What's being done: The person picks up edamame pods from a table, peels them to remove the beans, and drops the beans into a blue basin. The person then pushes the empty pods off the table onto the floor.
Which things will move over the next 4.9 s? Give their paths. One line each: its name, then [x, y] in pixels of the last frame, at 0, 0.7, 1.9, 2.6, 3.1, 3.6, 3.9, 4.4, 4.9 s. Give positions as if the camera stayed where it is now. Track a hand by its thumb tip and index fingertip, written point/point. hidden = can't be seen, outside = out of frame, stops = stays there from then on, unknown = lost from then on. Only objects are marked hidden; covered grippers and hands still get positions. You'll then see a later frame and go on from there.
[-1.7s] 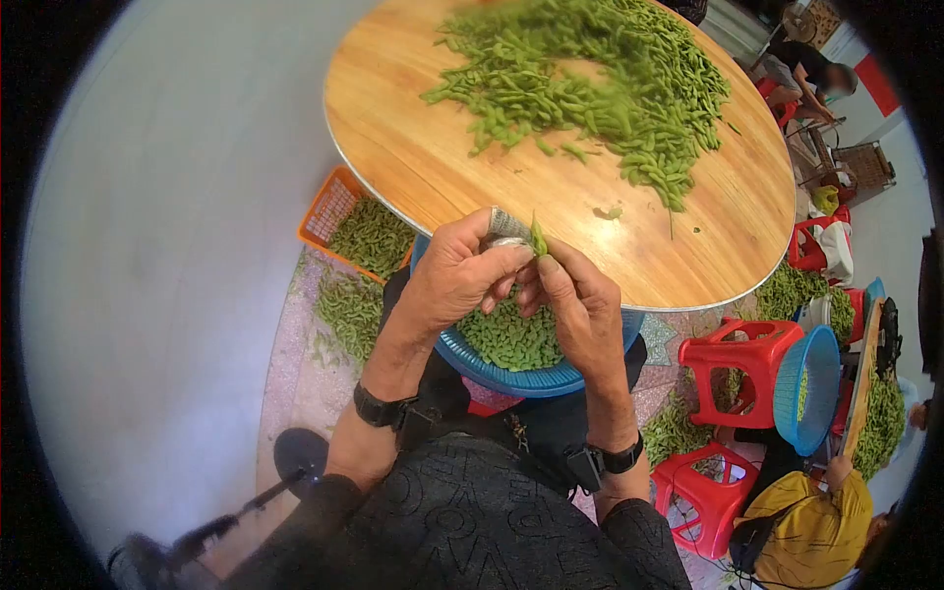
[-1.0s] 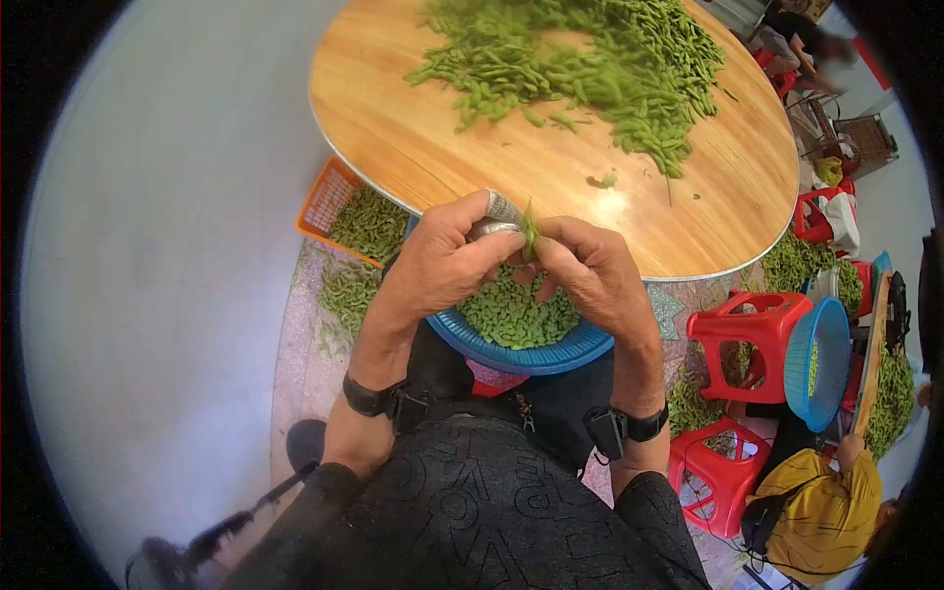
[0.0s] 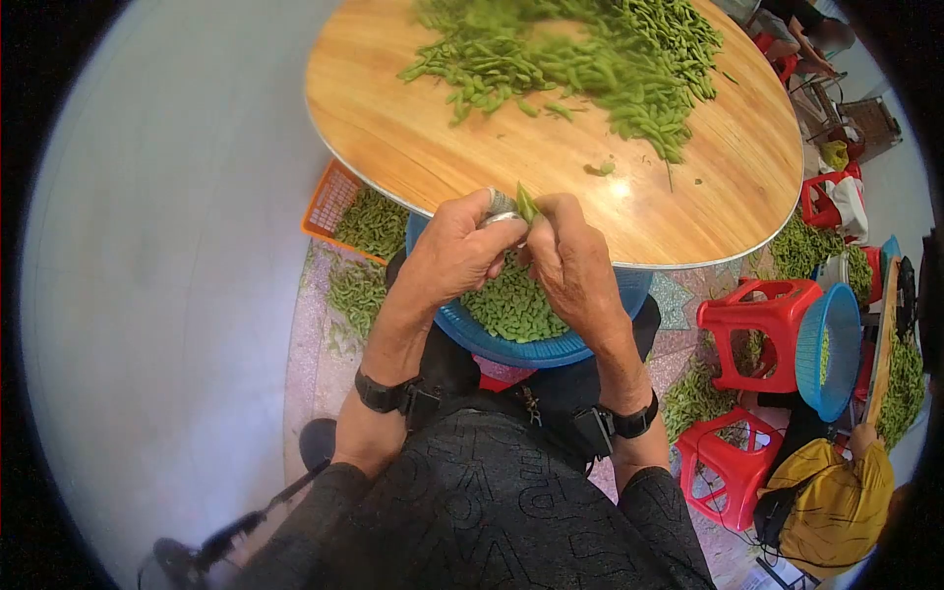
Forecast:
green edamame pod: [527, 206] [533, 209] [521, 185] hidden hidden hidden hidden hidden hidden
green edamame pod: hidden hidden hidden hidden hidden hidden [503, 68] [478, 160] [500, 203]
left hand: [522, 225]/[516, 235] [522, 217]/[517, 230] [509, 196]/[510, 207] [316, 291]/[316, 299] [321, 267]/[320, 280] [323, 257]/[326, 267] [323, 255]/[329, 253] [422, 185]/[435, 188] [481, 212]/[489, 217]
right hand: [537, 226]/[540, 214] [546, 212]/[530, 211] [529, 206]/[518, 223] [527, 221]/[526, 212] [464, 89]/[478, 84] [484, 67]/[489, 55] [492, 74]/[499, 66] [491, 174]/[484, 158] [517, 227]/[510, 199]

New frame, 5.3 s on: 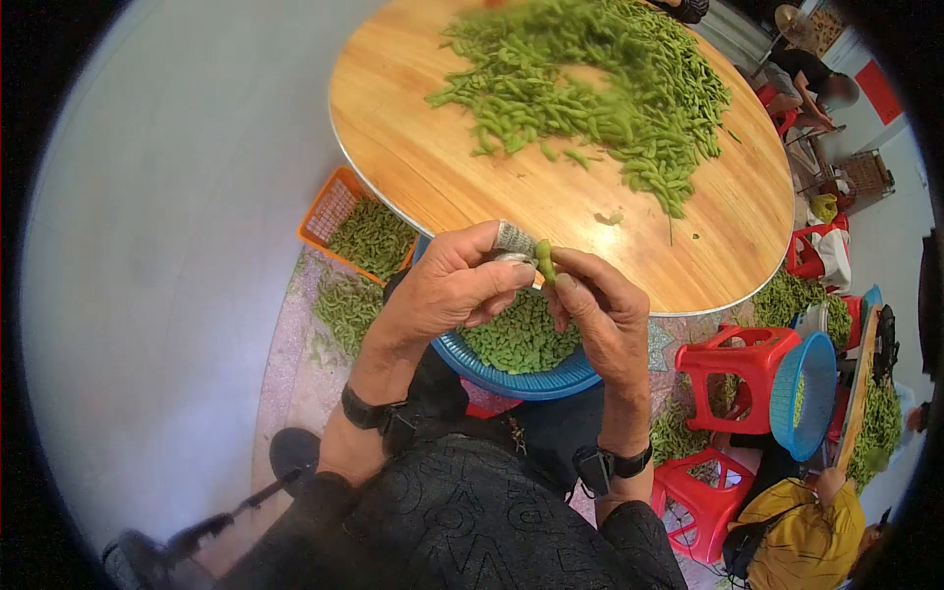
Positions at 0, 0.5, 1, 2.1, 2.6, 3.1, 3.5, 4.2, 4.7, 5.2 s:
green edamame pod: [546, 261] [548, 267] [553, 260] [549, 271] [540, 256] [535, 255] [534, 261] [538, 285] [528, 274] [521, 280]
left hand: [526, 267]/[530, 270] [532, 273]/[536, 273] [537, 269]/[539, 274] [537, 278]/[533, 285] [538, 269]/[534, 277] [524, 254]/[523, 263] [527, 265]/[525, 263] [528, 296]/[535, 293] [527, 285]/[530, 282] [520, 293]/[525, 287]
right hand: [559, 285]/[549, 254] [562, 290]/[551, 253] [559, 289]/[548, 251] [549, 273]/[540, 257] [545, 258]/[532, 249] [548, 272]/[531, 261] [541, 291]/[538, 280] [557, 306]/[535, 323] [540, 298]/[535, 289] [531, 304]/[535, 288]

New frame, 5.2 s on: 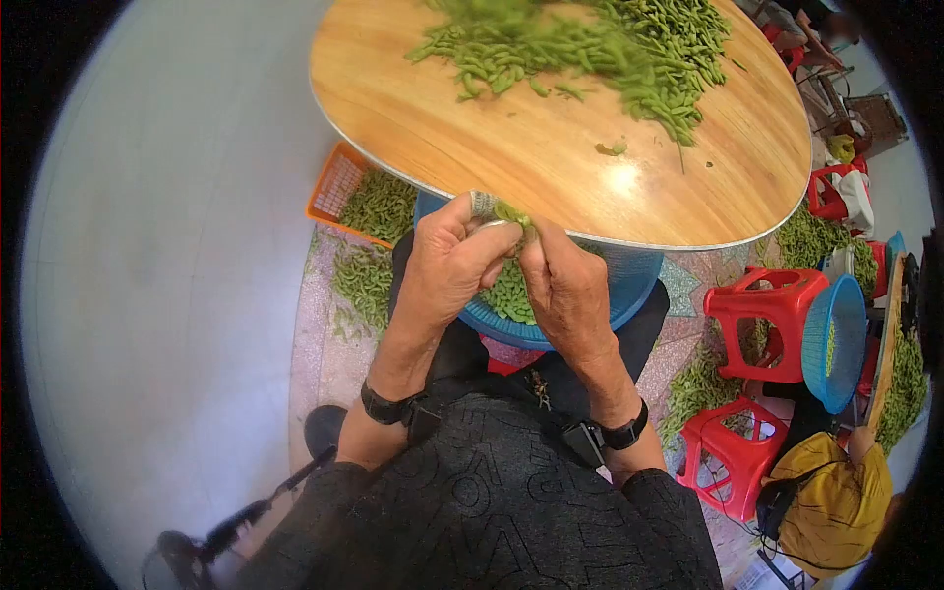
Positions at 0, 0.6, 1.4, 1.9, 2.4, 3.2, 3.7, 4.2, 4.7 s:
green edamame pod: [513, 215] [510, 224] [506, 250] [502, 259] [499, 260] [372, 250] hidden hidden hidden
left hand: [512, 229]/[517, 222] [507, 234]/[511, 226] [509, 260]/[508, 259] [501, 260]/[501, 267] [500, 263]/[499, 268] [373, 257]/[379, 252] [317, 301]/[314, 298] [325, 302]/[324, 297] [323, 279]/[323, 287]
right hand: [528, 242]/[531, 223] [523, 251]/[528, 234] [515, 268]/[526, 272] [518, 273]/[517, 284] [516, 270]/[502, 288] [536, 254]/[521, 247] [550, 265]/[544, 252] [548, 229]/[528, 207] [610, 61]/[625, 59]

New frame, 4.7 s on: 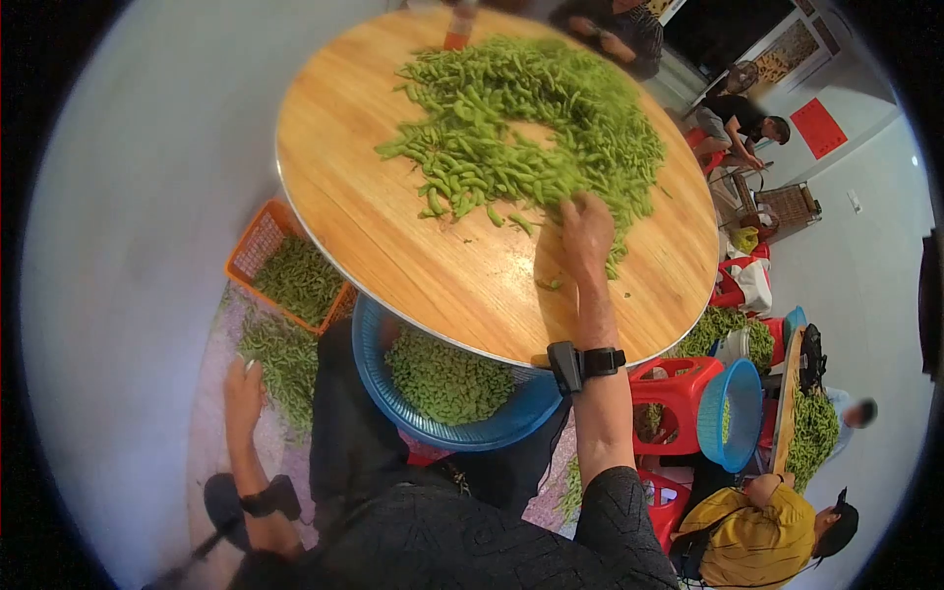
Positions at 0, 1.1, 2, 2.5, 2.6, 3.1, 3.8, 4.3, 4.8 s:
green edamame pod: hidden [485, 351] [486, 355] [490, 359] [489, 361] [477, 360] [479, 368] [485, 385] [472, 365]
left hand: [258, 364]/[257, 371] [473, 361]/[475, 362] [478, 366]/[476, 369] [479, 371]/[479, 374] [478, 371]/[478, 375] [474, 368]/[481, 360] [463, 369]/[474, 369] [465, 375]/[476, 378] [459, 365]/[465, 365]
right hand: [564, 201]/[576, 198] [491, 373]/[491, 342] [487, 377]/[491, 343] [505, 377]/[483, 349] [505, 375]/[480, 350] [492, 375]/[476, 369] [497, 381]/[480, 375] [510, 389]/[478, 389] [486, 376]/[484, 363]

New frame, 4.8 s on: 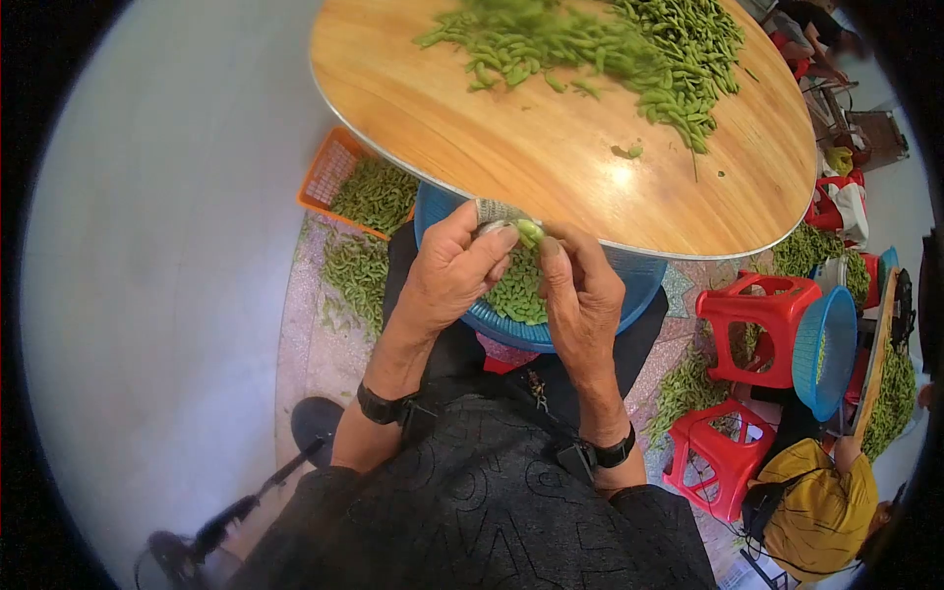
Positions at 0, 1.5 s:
green edamame pod: [529, 233] [528, 263]
left hand: [510, 231]/[520, 232] [506, 269]/[507, 259]
right hand: [548, 248]/[547, 233] [538, 275]/[532, 251]

